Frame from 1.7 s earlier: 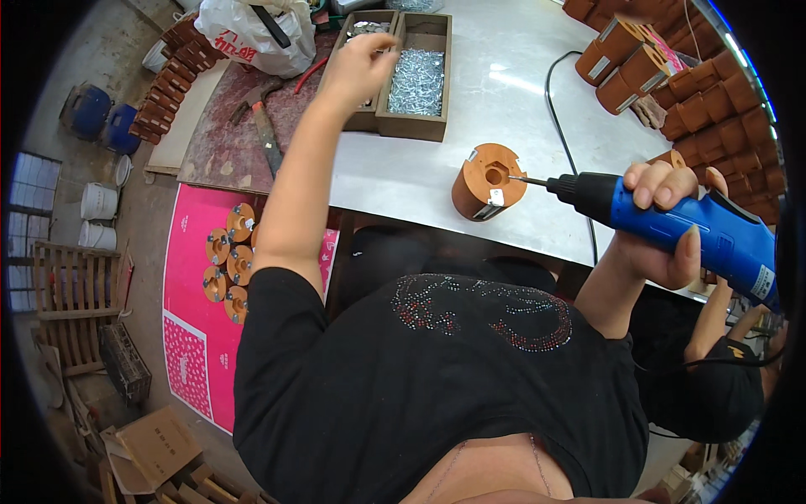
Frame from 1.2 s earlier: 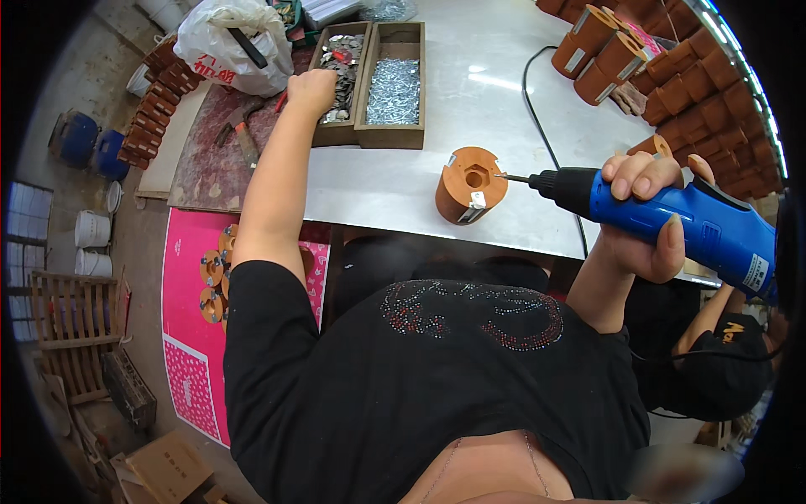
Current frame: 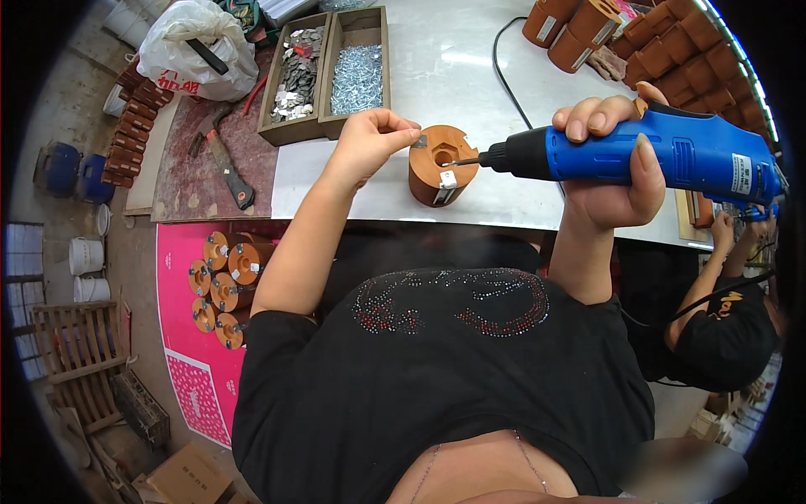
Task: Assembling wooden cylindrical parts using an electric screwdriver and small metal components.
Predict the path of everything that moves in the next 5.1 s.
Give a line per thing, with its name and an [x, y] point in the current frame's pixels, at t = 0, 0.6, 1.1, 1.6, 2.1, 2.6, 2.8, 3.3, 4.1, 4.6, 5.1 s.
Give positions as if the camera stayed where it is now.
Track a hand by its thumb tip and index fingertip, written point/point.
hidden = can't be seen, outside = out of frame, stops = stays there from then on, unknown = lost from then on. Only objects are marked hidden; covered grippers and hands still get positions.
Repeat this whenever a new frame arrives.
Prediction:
blue electric screwdriver: [633, 152] [623, 141] [615, 123] [609, 115] [598, 78] [583, 59] [569, 51] [534, 37] [512, 35] [502, 33] [486, 32]
small silver screw: [447, 164] [443, 159] [431, 148] [432, 146] [430, 142] [422, 141] [420, 139] hidden hidden hidden hidden
left hand: [416, 131]/[411, 132] [415, 144]/[420, 135] [421, 146]/[428, 140] [419, 145]/[424, 137] [419, 144]/[424, 137] [419, 147]/[425, 140] [420, 146]/[428, 139] [426, 152]/[430, 146] stops
right hand: [651, 162]/[642, 76] [639, 143]/[628, 63] [605, 117]/[599, 48] [594, 109]/[588, 43] [528, 85]/[537, 23] [482, 82]/[493, 52] [460, 88]/[470, 66] [446, 74]/[454, 12] [435, 71]/[441, 37] [426, 71]/[433, 55] [422, 65]/[431, 20]

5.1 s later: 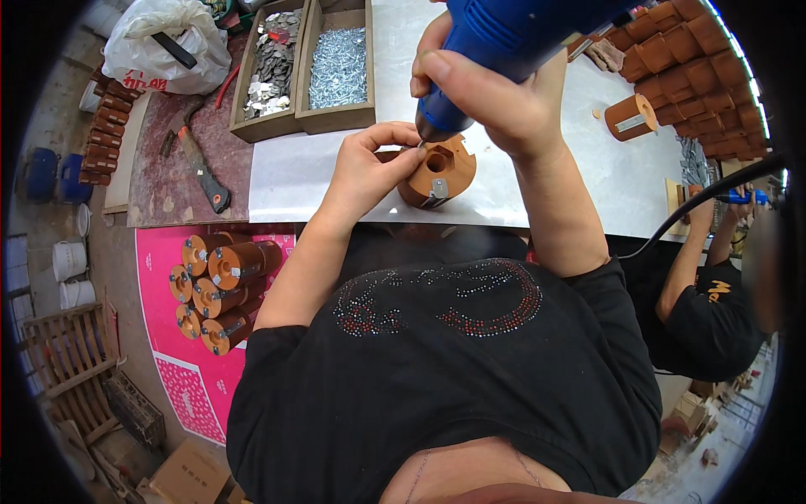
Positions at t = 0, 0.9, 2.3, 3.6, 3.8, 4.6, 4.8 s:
blue electric screwdriver: [506, 30] [498, 35] [510, 9] [635, 114] [632, 123] [595, 81] [593, 80]
left hand: [421, 151]/[420, 145] [424, 165]/[420, 146] [425, 160]/[416, 136] [459, 205]/[408, 132] stops
right hand: [424, 66]/[436, 9] [414, 88]/[424, 57] [418, 87]/[422, 2] [639, 101]/[639, 53] [623, 108]/[627, 56] [516, 80]/[541, 21] [512, 80]/[538, 20]

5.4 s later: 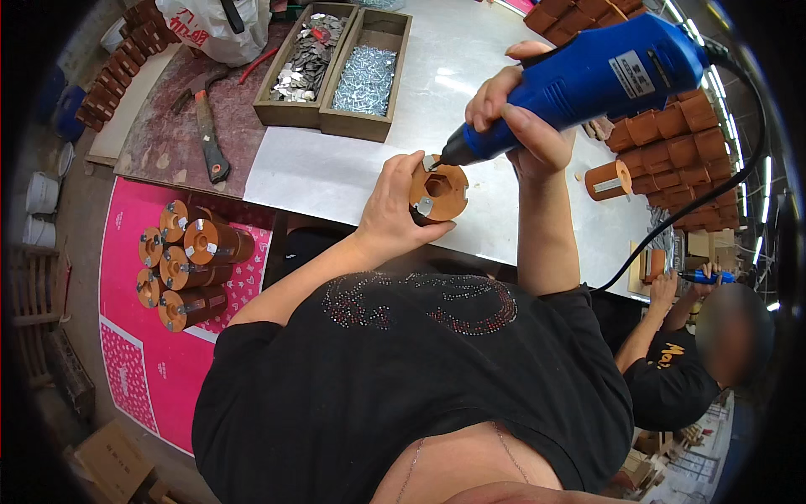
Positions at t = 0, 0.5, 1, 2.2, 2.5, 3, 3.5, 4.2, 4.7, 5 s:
blue electric screwdriver: [573, 88] [561, 67] [559, 67] [628, 203] [639, 242] [643, 243] [652, 244] [647, 250] [649, 261] [650, 253]
wooden cylinder with hexagonal hole: [437, 190] [437, 191] [436, 191] [438, 174] stops
small flat metal tab: [428, 163] [429, 163] [429, 163] [443, 142] stops
small silver screw: hidden hidden hidden hidden hidden hidden [457, 119] [474, 173] [471, 184] [471, 187]
left hand: [446, 225]/[424, 151] [446, 227]/[426, 154] [445, 225]/[424, 154] [425, 163]/[429, 101] [374, 94]/[375, 82] [365, 95]/[362, 89] [446, 109]/[453, 117] [470, 160]/[470, 182] [470, 168]/[467, 191] [471, 174]/[466, 194]
right hand: [509, 116]/[512, 48] [501, 105]/[487, 34] [478, 120]/[476, 48] [636, 198]/[655, 142] [653, 248]/[680, 187] [653, 246]/[671, 186] [683, 283]/[714, 214] [670, 293]/[712, 214] [658, 313]/[713, 230] [665, 297]/[709, 207]

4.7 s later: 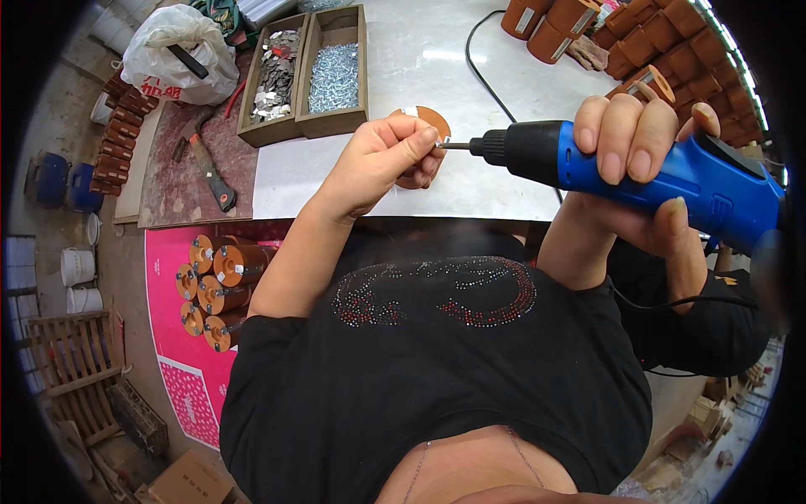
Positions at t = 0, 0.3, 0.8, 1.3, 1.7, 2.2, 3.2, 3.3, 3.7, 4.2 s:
blue electric screwdriver: [642, 174] [643, 164] [638, 202] [645, 172] [641, 172] [649, 170] [649, 177] [658, 189] [656, 185] hidden
small flat metal tab: [411, 111] [411, 111] [411, 111] [408, 115] [433, 109] stops
small silver screw: [438, 145] [439, 148] [443, 156] [452, 129] [462, 137] [464, 143] [472, 147] [485, 148] [483, 151] hidden
left hand: [431, 129]/[438, 153] [434, 135]/[438, 156] [442, 137]/[448, 164] [445, 168]/[423, 139] [410, 163]/[412, 132] [270, 84]/[267, 77] [255, 105]/[258, 97] [256, 103]/[260, 95] [254, 104]/[258, 97] [246, 111]/[257, 101]
right hand: [675, 242]/[711, 109] [680, 218]/[698, 84] [644, 266]/[705, 149] [676, 207]/[705, 113] [681, 210]/[699, 119] [683, 205]/[695, 118] [681, 201]/[695, 121] [683, 206]/[699, 125] [685, 209]/[701, 126] unknown

